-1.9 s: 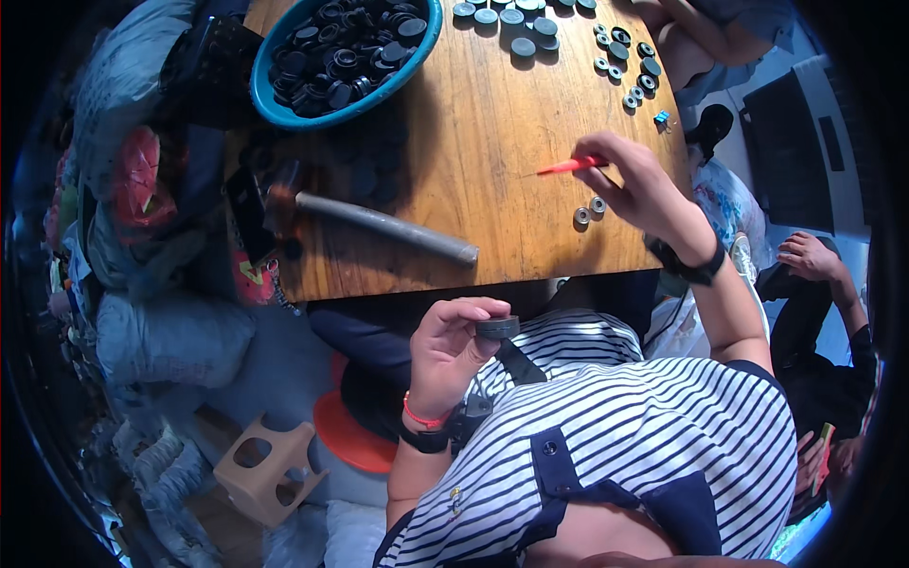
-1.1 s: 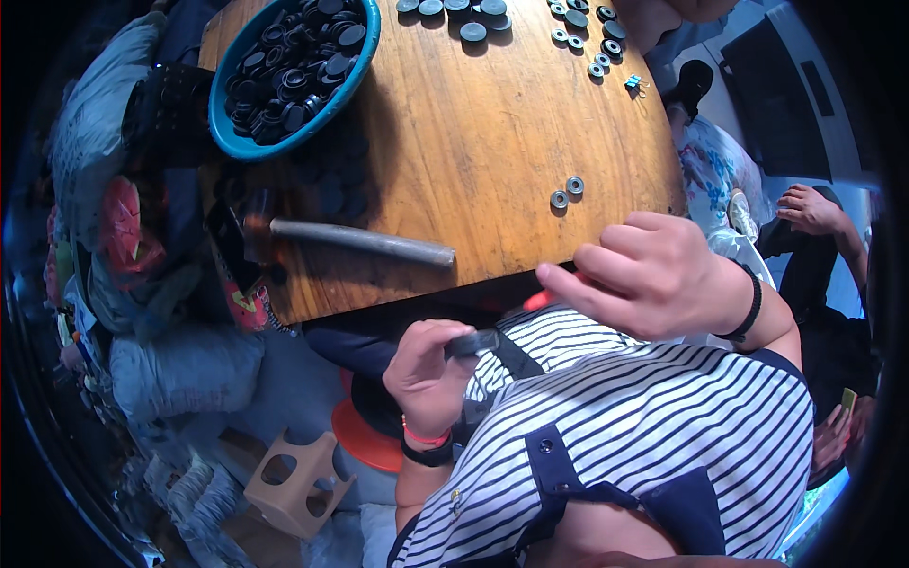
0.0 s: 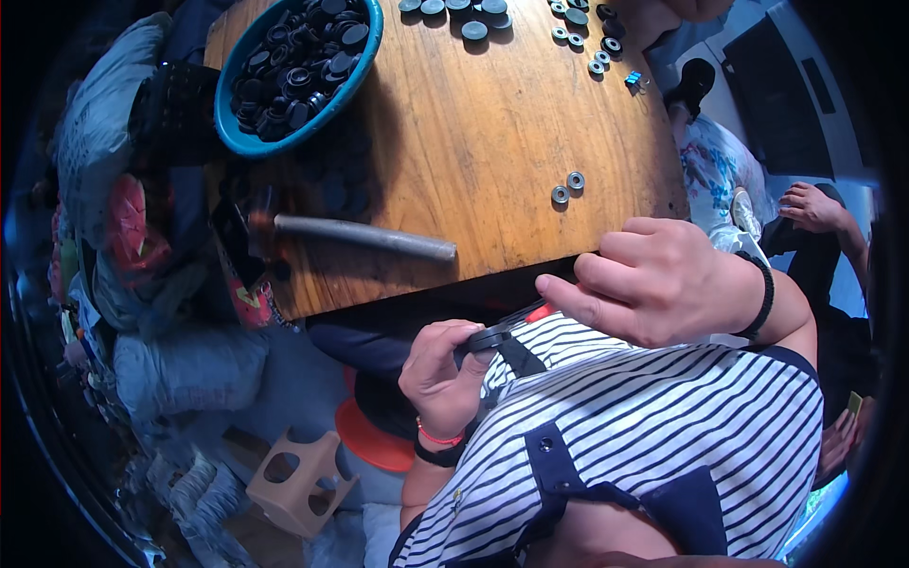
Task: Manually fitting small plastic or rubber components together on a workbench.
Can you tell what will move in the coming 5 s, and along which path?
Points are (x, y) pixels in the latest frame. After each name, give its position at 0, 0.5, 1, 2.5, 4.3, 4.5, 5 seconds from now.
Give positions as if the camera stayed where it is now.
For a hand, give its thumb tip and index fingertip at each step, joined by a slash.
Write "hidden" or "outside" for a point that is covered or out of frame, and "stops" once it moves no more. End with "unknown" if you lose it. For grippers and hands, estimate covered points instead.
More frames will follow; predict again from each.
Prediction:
red utility knife: (540, 312) (515, 313) (530, 273) (499, 123) stops
black plastic wheel: (486, 339) (454, 339) (424, 363) (462, 296) (498, 84) (499, 38) (499, 38)
left hand: (491, 347)/(472, 329) (460, 348)/(437, 330) (431, 365)/(403, 346) (480, 313)/(441, 285) (485, 289)/(449, 254) (471, 292)/(444, 266) (443, 283)/(424, 262)
right hand: (599, 305)/(558, 282) (567, 295)/(535, 267) (582, 269)/(550, 246) (552, 241)/(492, 236) (496, 103)/(489, 83) (407, 124)/(398, 103) (360, 206)/(339, 170)

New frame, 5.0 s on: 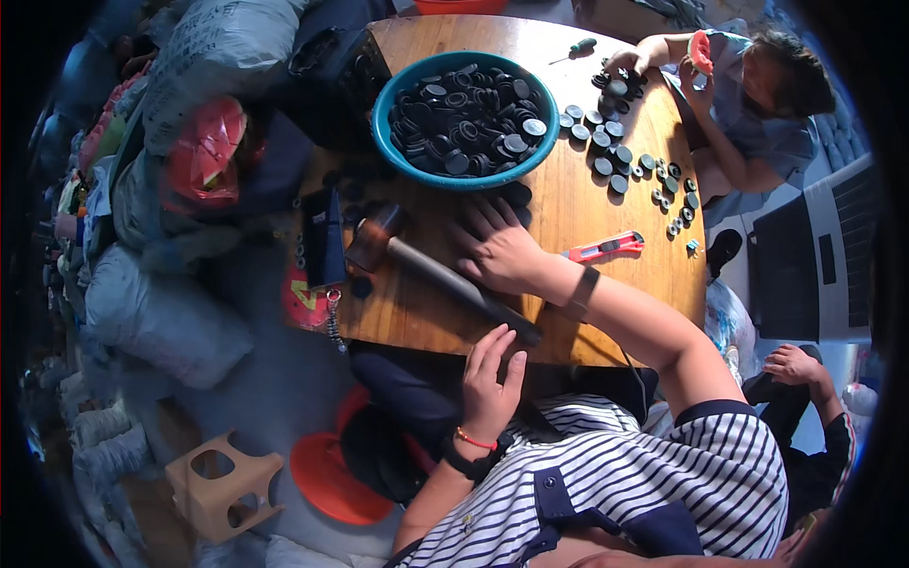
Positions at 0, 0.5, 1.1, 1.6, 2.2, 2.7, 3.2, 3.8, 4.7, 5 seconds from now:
black plastic wheel: hidden hidden (583, 373) (585, 384) (570, 366) (589, 378) (562, 358) (531, 378) hidden hidden
black plastic wheel: hidden (555, 306) (555, 306) (555, 306) (555, 306) (555, 306) (555, 306) (552, 305) (581, 395) (582, 406)
black plastic wheel: hidden (517, 210) (535, 221) stops
left hand: (522, 356)/(511, 334) (541, 348)/(537, 325) (569, 384)/(567, 364) (579, 390)/(573, 373) (574, 384)/(550, 342) (581, 393)/(559, 339) (567, 377)/(551, 342) (522, 356)/(532, 359) (571, 404)/(571, 380) (572, 407)/(577, 385)
right hand: (460, 265)/(455, 226) (538, 243)/(525, 218) (592, 379)/(596, 355) (588, 390)/(601, 365) (605, 370)/(595, 325) (596, 377)/(593, 348) (617, 360)/(593, 322) (553, 321)/(563, 296) (586, 404)/(591, 380) (587, 413)/(591, 392)

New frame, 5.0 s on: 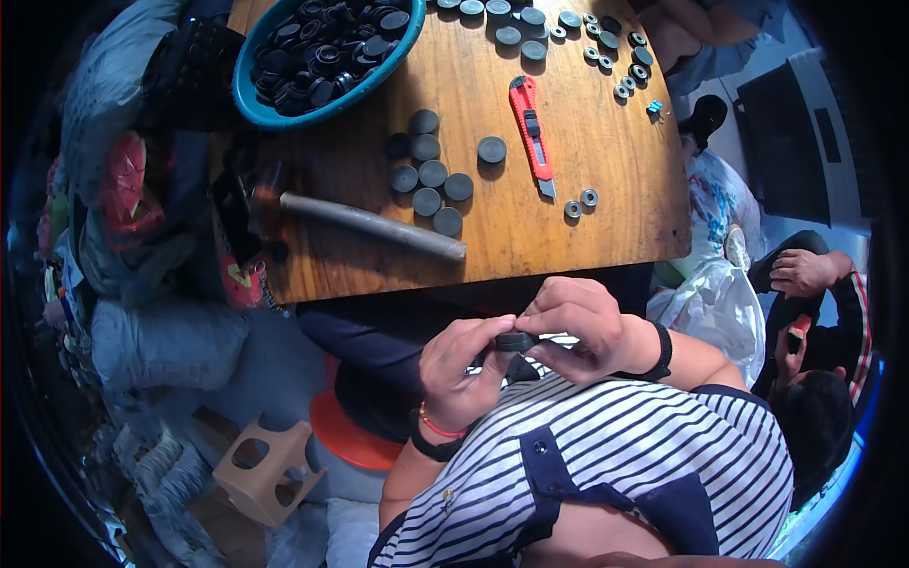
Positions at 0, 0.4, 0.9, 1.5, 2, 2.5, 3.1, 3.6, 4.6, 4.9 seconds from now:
black plastic wheel: (514, 341) (506, 297) (492, 303) (505, 325) (502, 291) (472, 295) (632, 201) (541, 68) stops
black plastic wheel: (491, 149) (491, 149) (491, 149) (491, 149) (491, 149) (491, 149) (491, 149) (491, 149) (517, 309) (515, 315)
left hand: (510, 339)/(504, 313) (518, 327)/(491, 285) (505, 327)/(473, 283) (510, 341)/(492, 313) (508, 312)/(490, 277) (496, 319)/(455, 271) (492, 291)/(508, 277) (488, 297)/(498, 286) (514, 322)/(503, 298) (517, 329)/(502, 301)
right hand: (528, 346)/(520, 323) (522, 308)/(518, 287) (555, 280)/(521, 258) (517, 332)/(512, 302) (517, 309)/(520, 287) (559, 257)/(525, 257) (624, 201)/(613, 183) (501, 126)/(498, 93) (524, 323)/(522, 299) (529, 326)/(520, 303)

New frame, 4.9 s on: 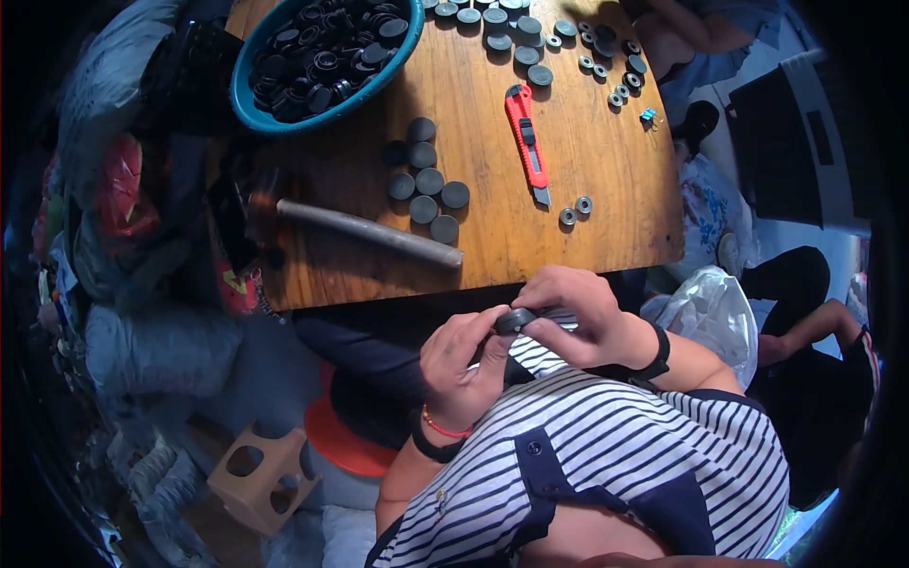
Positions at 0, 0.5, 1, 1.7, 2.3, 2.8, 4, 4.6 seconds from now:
black plastic wheel: (514, 321) (493, 305) (504, 325) (460, 299) (426, 328) hidden hidden hidden
black plastic wheel: (454, 195) (454, 195) (454, 195) (454, 195) (462, 220) (515, 316) (507, 342) (486, 337)
left hand: (515, 334)/(501, 307) (505, 325)/(472, 283) (501, 330)/(478, 273) (479, 318)/(444, 286) (446, 305)/(458, 292) (506, 329)/(496, 303) (501, 349)/(493, 326) (492, 355)/(486, 317)
right hand: (528, 331)/(518, 309) (549, 250)/(511, 259) (520, 331)/(511, 305) (538, 269)/(506, 257) (475, 246)/(457, 203) (525, 324)/(512, 294) (514, 348)/(504, 326) (519, 335)/(498, 318)

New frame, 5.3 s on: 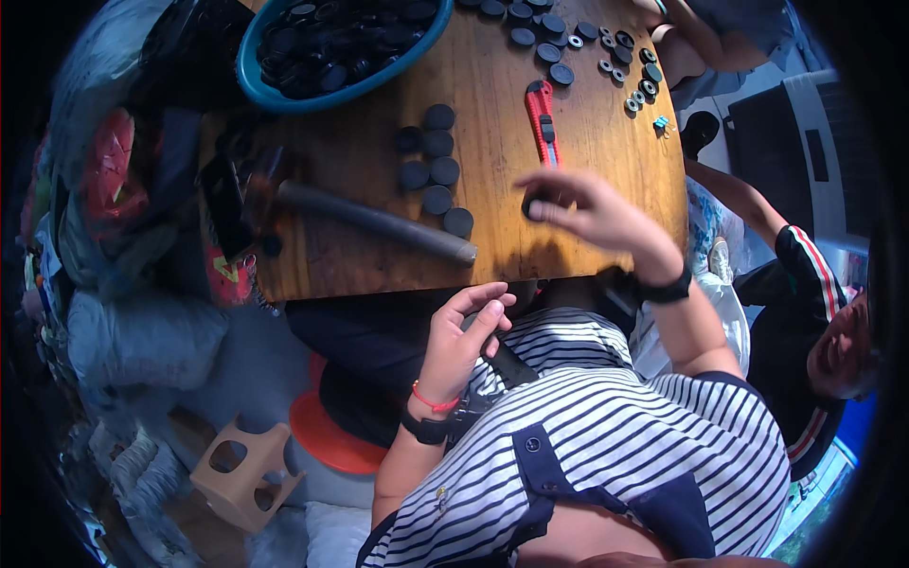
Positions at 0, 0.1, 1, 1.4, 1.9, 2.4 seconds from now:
black plastic wheel: (537, 206) (533, 132) (514, 45) stops
black plastic wheel: (439, 118) (439, 118) (521, 288) (523, 311) (531, 318) (500, 266)
left hand: (498, 308)/(503, 290) (495, 314)/(498, 292) (517, 300)/(505, 280) (530, 321)/(507, 298) (530, 330)/(512, 305) (512, 307)/(492, 282)
right hand: (530, 213)/(515, 188) (526, 133)/(517, 115) (543, 304)/(520, 270) (537, 314)/(531, 288) (537, 320)/(534, 300) (519, 270)/(503, 248)

